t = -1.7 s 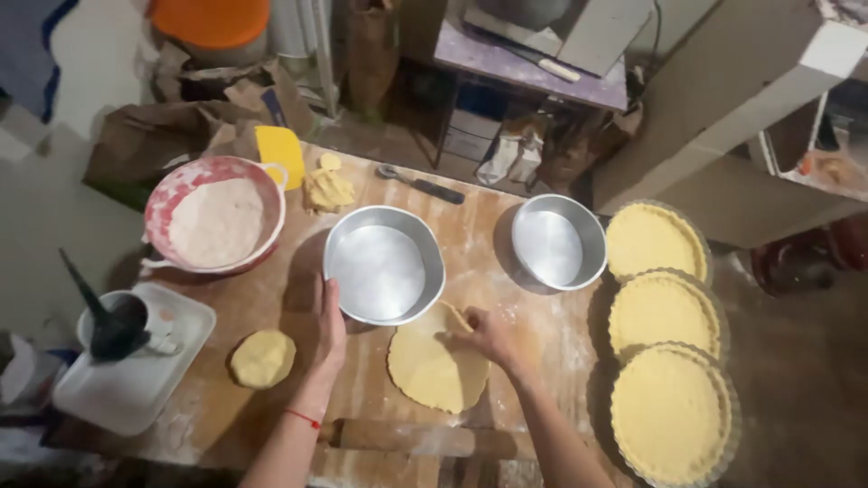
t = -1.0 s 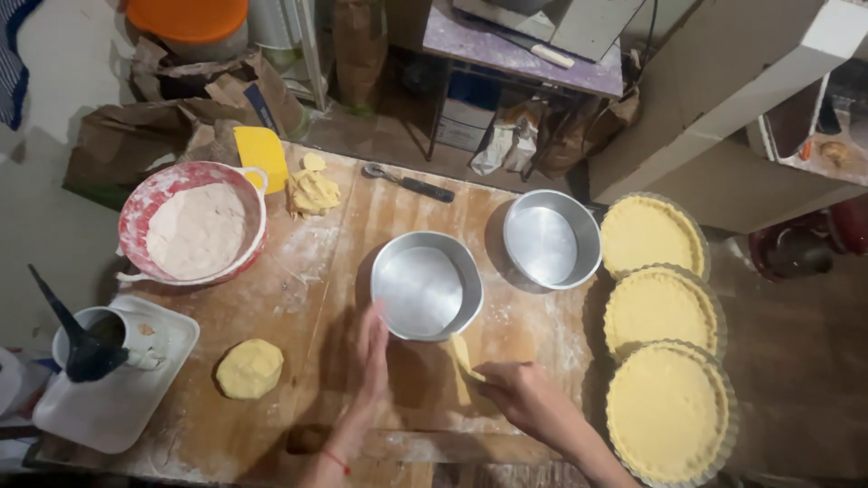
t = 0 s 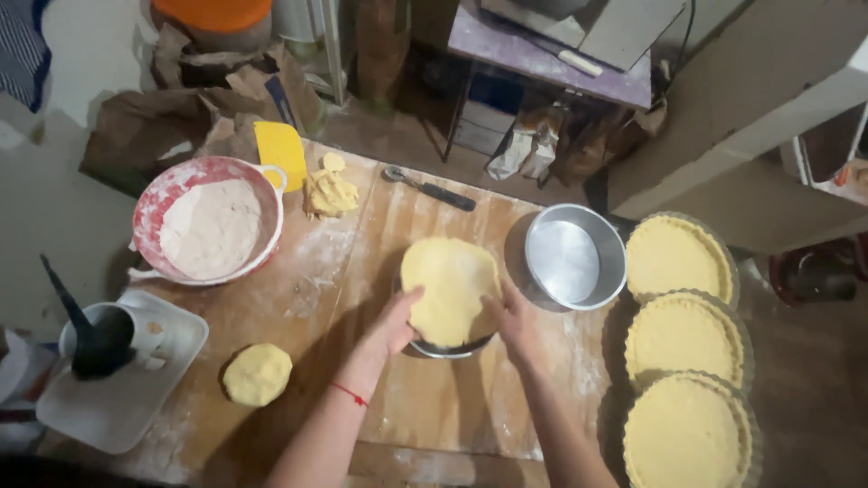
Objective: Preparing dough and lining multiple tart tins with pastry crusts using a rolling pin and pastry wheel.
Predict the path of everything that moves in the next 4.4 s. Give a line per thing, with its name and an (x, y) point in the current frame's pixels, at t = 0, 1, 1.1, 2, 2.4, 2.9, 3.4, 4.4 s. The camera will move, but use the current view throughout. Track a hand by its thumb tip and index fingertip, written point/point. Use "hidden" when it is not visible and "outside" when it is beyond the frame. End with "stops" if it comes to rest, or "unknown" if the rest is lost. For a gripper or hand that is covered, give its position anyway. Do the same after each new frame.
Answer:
round metal cake tin: (449, 309) (449, 309) (452, 301) (441, 364) stops
rolled round pastry sheet: (450, 290) (446, 300) (446, 300) (439, 361) stops
left hand: (421, 289)/(436, 290) (428, 324)/(447, 295) (446, 360)/(443, 340) (445, 372)/(459, 346) (436, 373)/(459, 337) (432, 380)/(439, 324) (397, 351)/(395, 318) (387, 350)/(386, 320)
right hand: (484, 299)/(487, 276) (490, 313)/(490, 289) (473, 348)/(466, 340) (463, 398)/(467, 351) (450, 373)/(465, 335) (442, 361)/(447, 314) (436, 358)/(423, 320) (440, 358)/(423, 318)

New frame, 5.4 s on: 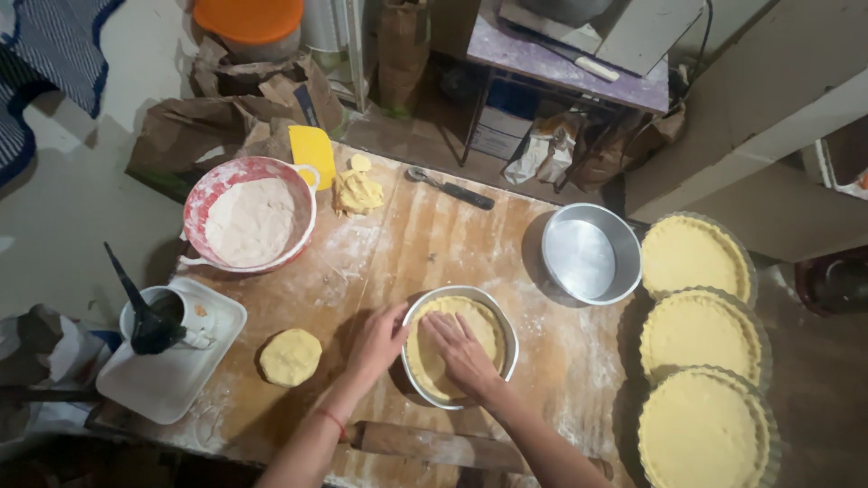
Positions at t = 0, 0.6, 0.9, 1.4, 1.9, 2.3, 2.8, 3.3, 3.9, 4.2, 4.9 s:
black-handled pastry wheel: (450, 188) (450, 188) (450, 188) (450, 188) (450, 188) (450, 188) (450, 188) (450, 188) (450, 188) (450, 188) (426, 193)
left hand: (409, 325)/(406, 304) (409, 334)/(398, 312) (405, 326)/(412, 309) (405, 343)/(396, 319) (396, 319)/(394, 297) (405, 319)/(408, 297) (405, 341)/(403, 325) (403, 316)/(397, 300) (404, 324)/(410, 313) (403, 324)/(401, 304) (378, 307)/(381, 292)
right hand: (448, 350)/(426, 317) (450, 345)/(434, 311) (448, 342)/(431, 308) (437, 344)/(428, 309) (435, 333)/(428, 310) (431, 339)/(423, 309) (432, 355)/(417, 324) (441, 341)/(428, 313) (422, 358)/(417, 321) (448, 310)/(439, 297) (435, 212)/(437, 196)

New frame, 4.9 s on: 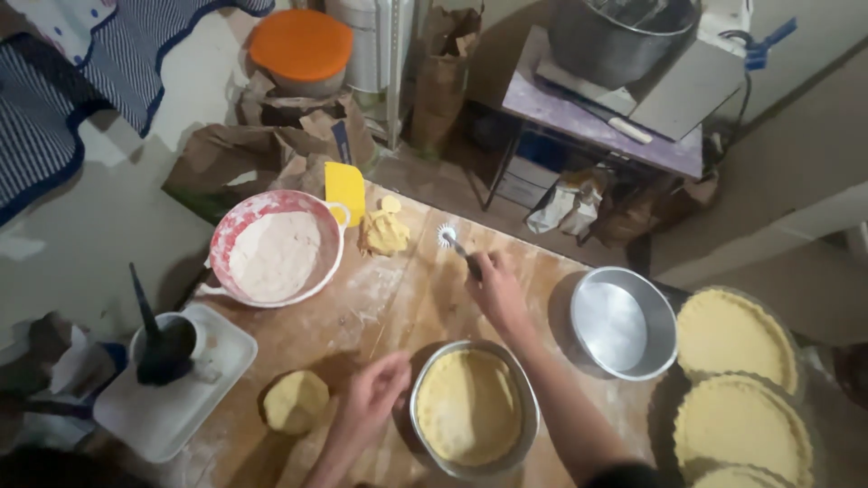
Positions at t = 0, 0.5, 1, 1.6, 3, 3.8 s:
round metal cake tin: (473, 408) (473, 408) (473, 408) (480, 411) (489, 417) (488, 410)
rolled round pastry sheet: (469, 405) (469, 405) (469, 405) (475, 412) (486, 416) (488, 411)
black-handled pastry wheel: (465, 256) (516, 453) (512, 484) (483, 430) (479, 437) (478, 445)
left hand: (403, 374)/(406, 356) (465, 375)/(476, 369) (478, 415)/(486, 398) (424, 410)/(423, 389) (433, 419)/(432, 392) (445, 367)/(456, 353)
right hand: (471, 275)/(475, 259) (496, 422)/(500, 403) (488, 448)/(482, 466) (469, 385)/(462, 396) (461, 387)/(455, 402) (454, 420)/(455, 432)

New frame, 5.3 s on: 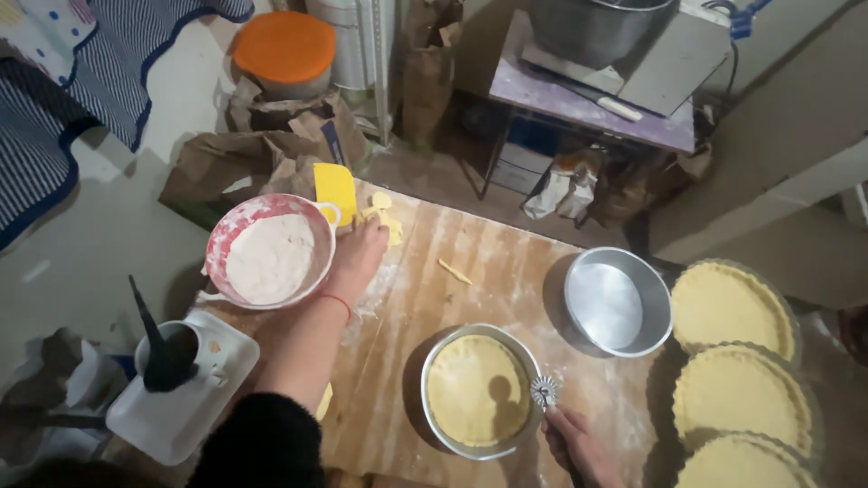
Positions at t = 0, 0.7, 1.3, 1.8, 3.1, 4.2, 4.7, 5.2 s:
black-handled pastry wheel: (559, 434) (573, 436) (552, 419) (558, 350) (536, 349) (472, 396) (460, 402) (462, 409)
thin strip of trimmed dough: (454, 271) (467, 278) (464, 288) (461, 296) hidden hidden hidden hidden
left hand: (376, 245)/(379, 237) (464, 280)/(469, 273) (376, 240)/(380, 228) (405, 323)/(392, 306) (412, 330)/(396, 318) (413, 379)/(412, 360) (416, 377)/(418, 360) (428, 348)/(439, 335)
right hand: (551, 408)/(548, 426) (563, 409)/(560, 427) (541, 394)/(539, 412) (549, 330)/(544, 342) (526, 330)/(521, 332) (469, 360)/(459, 373) (453, 364)/(445, 379) (442, 378)/(440, 394)

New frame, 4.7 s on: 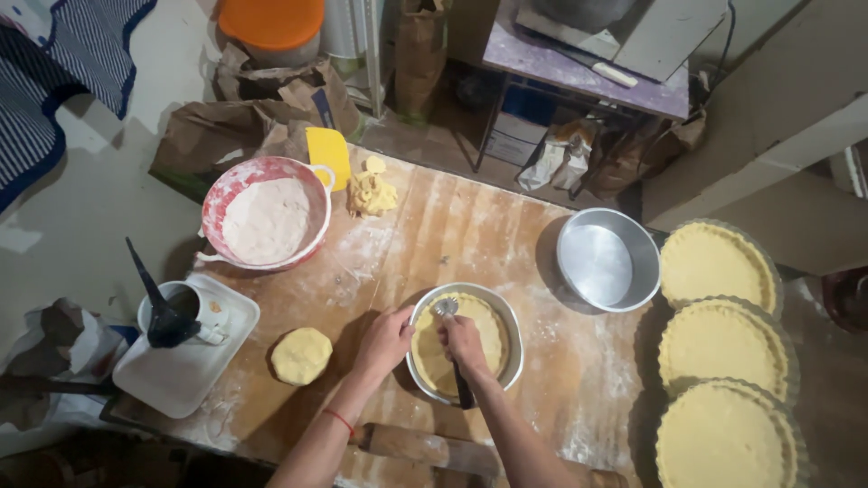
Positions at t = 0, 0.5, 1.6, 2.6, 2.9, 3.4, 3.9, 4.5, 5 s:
round metal cake tin: (464, 343) (466, 339) (463, 337) (463, 337) (463, 337) (463, 337) (463, 337) (430, 314) (374, 262)
rolled round pastry sheet: (461, 344) (464, 340) (460, 334) (460, 334) (460, 334) (460, 334) (460, 334) (427, 316) (372, 267)
black-handled pastry wheel: (456, 352) (458, 358) (505, 372) (515, 385) (526, 373) (535, 354) (531, 347) (576, 378) (554, 354)
small curled dough trimming: hidden hidden hidden (471, 343) (422, 279) hidden hidden hidden hidden
left hand: (413, 327)/(414, 312) (424, 300)/(434, 287) (455, 308)/(458, 288) (483, 358)/(486, 350) (428, 263)/(430, 264) (368, 184)/(363, 169) (412, 213)/(389, 165) (383, 316)/(377, 318) (329, 296)/(334, 303)
right hand: (448, 317)/(441, 331) (438, 329)/(437, 344) (471, 370)/(483, 381) (482, 391)/(494, 401) (492, 375)/(506, 394) (502, 347)/(510, 368) (505, 344)/(511, 358) (555, 368)/(548, 370) (541, 349)/(539, 344)

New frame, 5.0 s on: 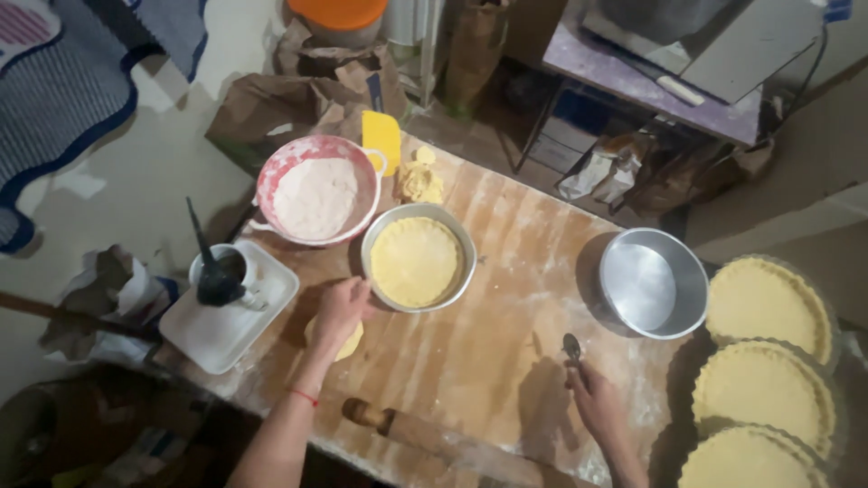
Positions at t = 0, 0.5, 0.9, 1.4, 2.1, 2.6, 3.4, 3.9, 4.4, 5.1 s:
black-handled pastry wheel: (585, 378) (550, 308) (536, 255) (531, 260) stops
thick round of dough: (335, 335) (340, 329) (401, 361) (370, 360) (318, 319) (446, 340) (547, 404) (539, 399) stops
wooden rolling pin: (475, 457) (475, 457) (475, 457) (475, 457) (475, 457) (475, 457) (489, 455) (503, 420) (504, 389) (500, 401)
left hand: (368, 284)/(371, 291) (363, 349)/(335, 306) (419, 383)/(393, 331) (365, 343)/(379, 331) (294, 303)/(315, 289) (437, 314)/(456, 316) (548, 446)/(554, 364) (450, 430)/(458, 397) (483, 361)/(479, 310) (471, 387)/(472, 338)
right hand: (572, 371)/(569, 365) (539, 309)/(542, 291) (530, 253)/(536, 237) (354, 203)/(345, 194) (338, 220)/(335, 217) (513, 340)/(509, 331) (552, 469)/(560, 432) (565, 461)/(576, 424) (578, 377)/(595, 349) (572, 415)/(592, 388)

